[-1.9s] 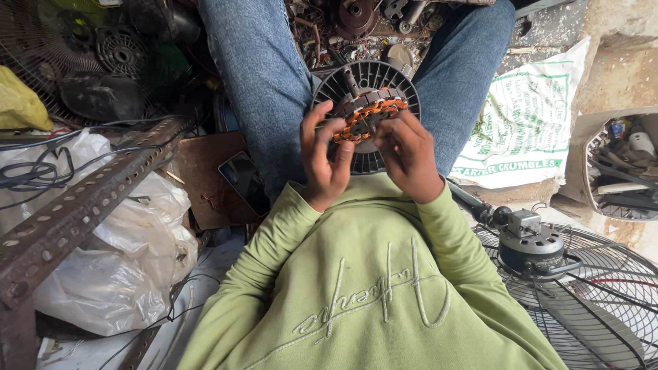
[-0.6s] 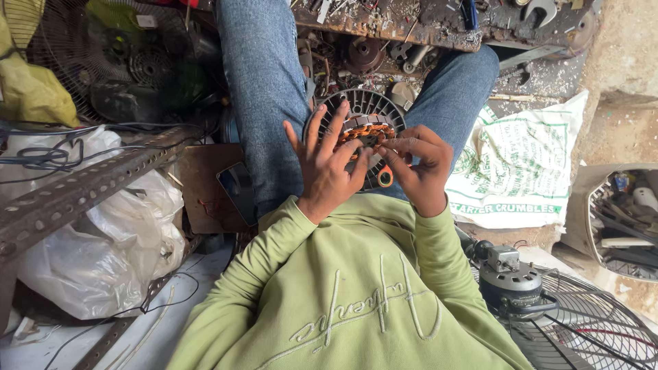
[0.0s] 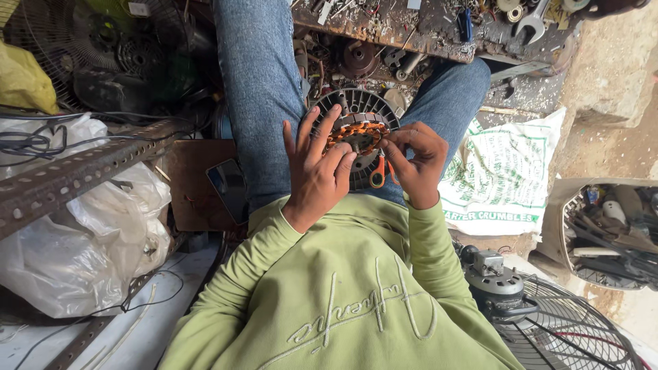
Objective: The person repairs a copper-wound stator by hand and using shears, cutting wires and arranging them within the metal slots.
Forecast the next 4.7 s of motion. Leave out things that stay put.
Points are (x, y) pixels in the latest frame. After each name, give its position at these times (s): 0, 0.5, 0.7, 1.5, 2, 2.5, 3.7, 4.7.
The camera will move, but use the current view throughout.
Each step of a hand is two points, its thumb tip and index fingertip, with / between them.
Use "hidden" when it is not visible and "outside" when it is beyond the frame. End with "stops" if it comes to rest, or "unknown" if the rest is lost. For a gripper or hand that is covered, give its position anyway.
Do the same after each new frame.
copper-wound stator with metal shaft: (358, 133) (361, 128) (362, 128) (361, 121) (358, 125) (359, 116) (366, 113) (367, 115)
left hand: (353, 154)/(348, 152) (354, 159)/(348, 151) (354, 158)/(356, 143) (368, 139)/(355, 131) (345, 149)/(339, 146) (352, 138)/(358, 128) (352, 113)/(355, 109) (350, 135)/(354, 126)
right hand: (383, 142)/(389, 140) (363, 146)/(368, 145) (363, 149)/(368, 153) (371, 132)/(370, 121) (381, 133)/(390, 125) (358, 139)/(367, 142) (374, 139)/(372, 130) (385, 132)/(392, 119)

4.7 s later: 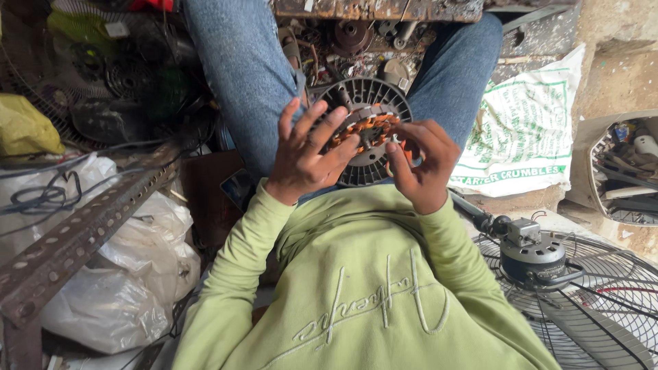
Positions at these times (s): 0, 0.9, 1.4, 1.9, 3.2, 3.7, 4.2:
left hand: (351, 147)/(355, 139) (363, 141)/(365, 137) (365, 146)/(365, 141) (366, 142)/(369, 138) (358, 144)/(367, 138) (363, 143)/(367, 139) (371, 143)/(372, 138)
right hand: (387, 141)/(392, 128) (370, 148)/(370, 140) (363, 150)/(370, 127) (373, 152)/(377, 137) (370, 155)/(381, 140) (379, 138)/(383, 138) (370, 148)/(379, 146)

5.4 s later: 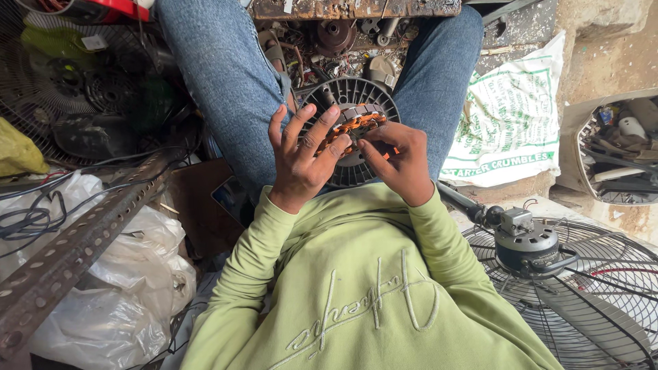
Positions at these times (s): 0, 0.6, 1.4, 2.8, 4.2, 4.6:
copper-wound stator with metal shaft: (353, 125) (334, 122) (327, 129) (298, 178) (303, 173) (301, 168)
left hand: (345, 141)/(345, 138) (309, 116)/(305, 91) (318, 150)/(307, 133) (319, 212)/(275, 182) (326, 203)/(285, 181) (323, 198)/(283, 177)
right hand: (362, 142)/(366, 140) (332, 150)/(347, 127) (370, 140)/(369, 140) (346, 198)/(331, 179) (335, 192)/(332, 183) (334, 182)/(333, 167)

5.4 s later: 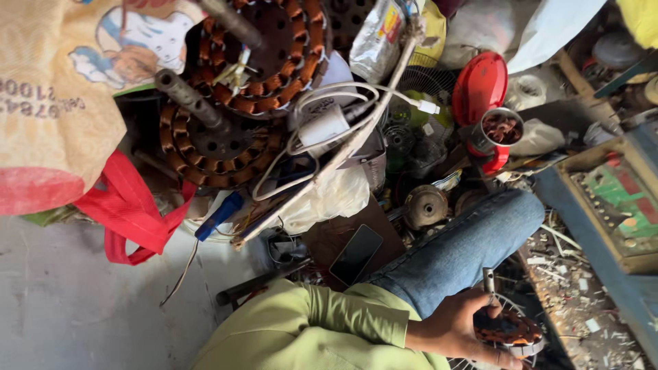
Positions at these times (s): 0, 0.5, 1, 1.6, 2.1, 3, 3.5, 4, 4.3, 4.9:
copper-wound stator with metal shaft: (507, 331) (497, 323) (491, 324) (498, 329) (484, 327) (494, 319) (503, 327) (504, 320) (504, 316) (494, 323)
left hand: (505, 367)/(479, 326) (500, 352)/(474, 311) (492, 355)/(476, 308) (493, 359)/(481, 315) (483, 351)/(472, 311) (495, 352)/(473, 312) (499, 360)/(475, 324) (503, 354)/(473, 318) (503, 356)/(474, 319) (489, 352)/(477, 311)
right hand: (490, 317)/(494, 311) (502, 343)/(523, 340) (489, 369)/(494, 352) (493, 361)/(506, 355) (494, 358)/(507, 355) (488, 321)/(490, 315) (493, 319)/(502, 312) (513, 329)/(530, 323) (508, 350)/(543, 349) (495, 360)/(509, 358)

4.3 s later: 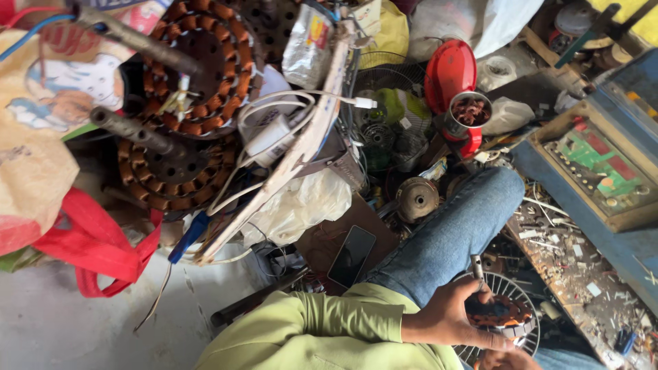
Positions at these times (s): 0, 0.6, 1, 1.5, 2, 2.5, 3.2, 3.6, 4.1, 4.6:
copper-wound stator with metal shaft: (498, 313) (489, 322) (497, 325) (498, 329) (500, 331) (501, 333) (503, 335) (505, 338) stops
left hand: (501, 356)/(469, 319) (487, 353)/(470, 311) (494, 356)/(479, 314) (491, 356)/(477, 313) (493, 357)/(479, 313) (494, 356)/(478, 314) (494, 357)/(481, 316) (497, 359)/(482, 319) stops
right hand: (504, 344)/(538, 339) (493, 359)/(507, 356) (501, 363)/(530, 364) outside/(510, 361) outside (499, 368)/(493, 369) outside/(506, 367) outside/(501, 369) (505, 369)/outside outside/(513, 366)

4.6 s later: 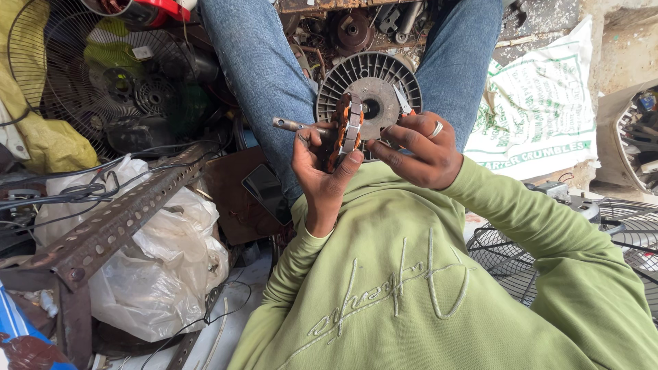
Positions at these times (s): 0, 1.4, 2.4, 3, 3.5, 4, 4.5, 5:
copper-wound stator with metal shaft: (347, 132) (354, 127) (352, 85) (351, 85) (353, 83) (374, 90) (373, 84) (369, 80)
orange-handled scissors: (407, 110) (407, 110) (407, 121) (391, 144) (405, 115) (405, 115) (405, 99) (405, 99)
left hand: (358, 154)/(327, 139) (365, 152)/(332, 137) (357, 109)/(339, 97) (361, 109)/(343, 95) (360, 107)/(344, 92) (365, 105)/(356, 88) (359, 86)/(363, 79) (352, 81)/(361, 73)
right hand: (386, 150)/(370, 142) (377, 150)/(385, 134) (404, 142)/(412, 103) (385, 162)/(388, 121) (397, 126)/(412, 95) (408, 132)/(412, 122) (402, 86)/(407, 61) (388, 90)/(392, 75)

